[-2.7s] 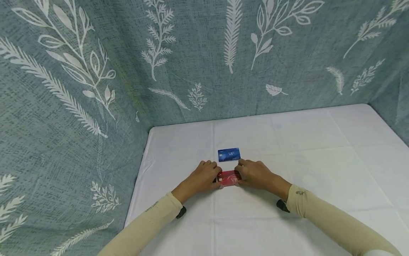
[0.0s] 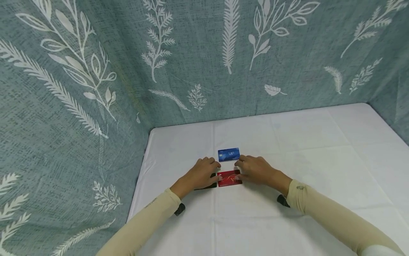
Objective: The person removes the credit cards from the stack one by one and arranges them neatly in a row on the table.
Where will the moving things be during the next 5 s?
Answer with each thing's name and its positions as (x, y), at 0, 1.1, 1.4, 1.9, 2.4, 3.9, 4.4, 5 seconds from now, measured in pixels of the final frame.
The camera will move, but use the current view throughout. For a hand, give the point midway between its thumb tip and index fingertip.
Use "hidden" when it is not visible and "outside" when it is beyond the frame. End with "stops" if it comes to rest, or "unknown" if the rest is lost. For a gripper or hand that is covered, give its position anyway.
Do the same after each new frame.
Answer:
left hand: (213, 172) (211, 157) (213, 157) stops
right hand: (226, 171) (227, 154) stops

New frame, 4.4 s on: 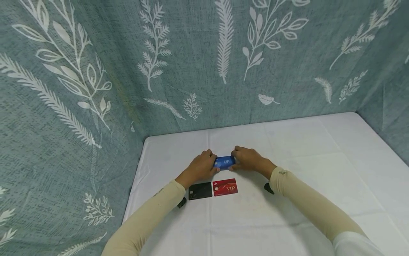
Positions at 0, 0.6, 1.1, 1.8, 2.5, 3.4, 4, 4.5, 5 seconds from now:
blue VIP credit card: (225, 163) (225, 163) (227, 164) (229, 166) (231, 168) (233, 169) (235, 171) (237, 172) (238, 173)
left hand: (210, 162) (210, 163) (211, 163) (213, 165) (215, 168) (217, 169) (218, 171) (222, 172) (222, 173)
right hand: (222, 162) (222, 162) (224, 164) (225, 166) (227, 166) (230, 168) (232, 170) (235, 171) (235, 172)

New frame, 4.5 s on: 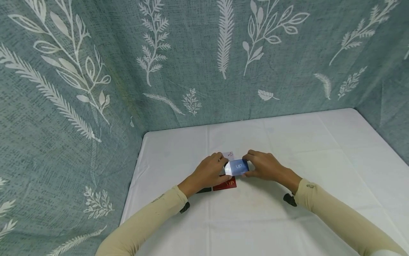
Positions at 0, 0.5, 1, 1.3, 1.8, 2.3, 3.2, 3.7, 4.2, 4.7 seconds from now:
blue VIP credit card: (236, 167) (237, 168) (240, 169) (242, 170) (244, 171) (246, 172) (248, 174) stops
left hand: (221, 167) (221, 168) (223, 170) (225, 171) (228, 172) (230, 173) (231, 174) stops
right hand: (234, 167) (234, 168) (237, 169) (239, 169) (242, 170) (244, 171) (245, 172) stops

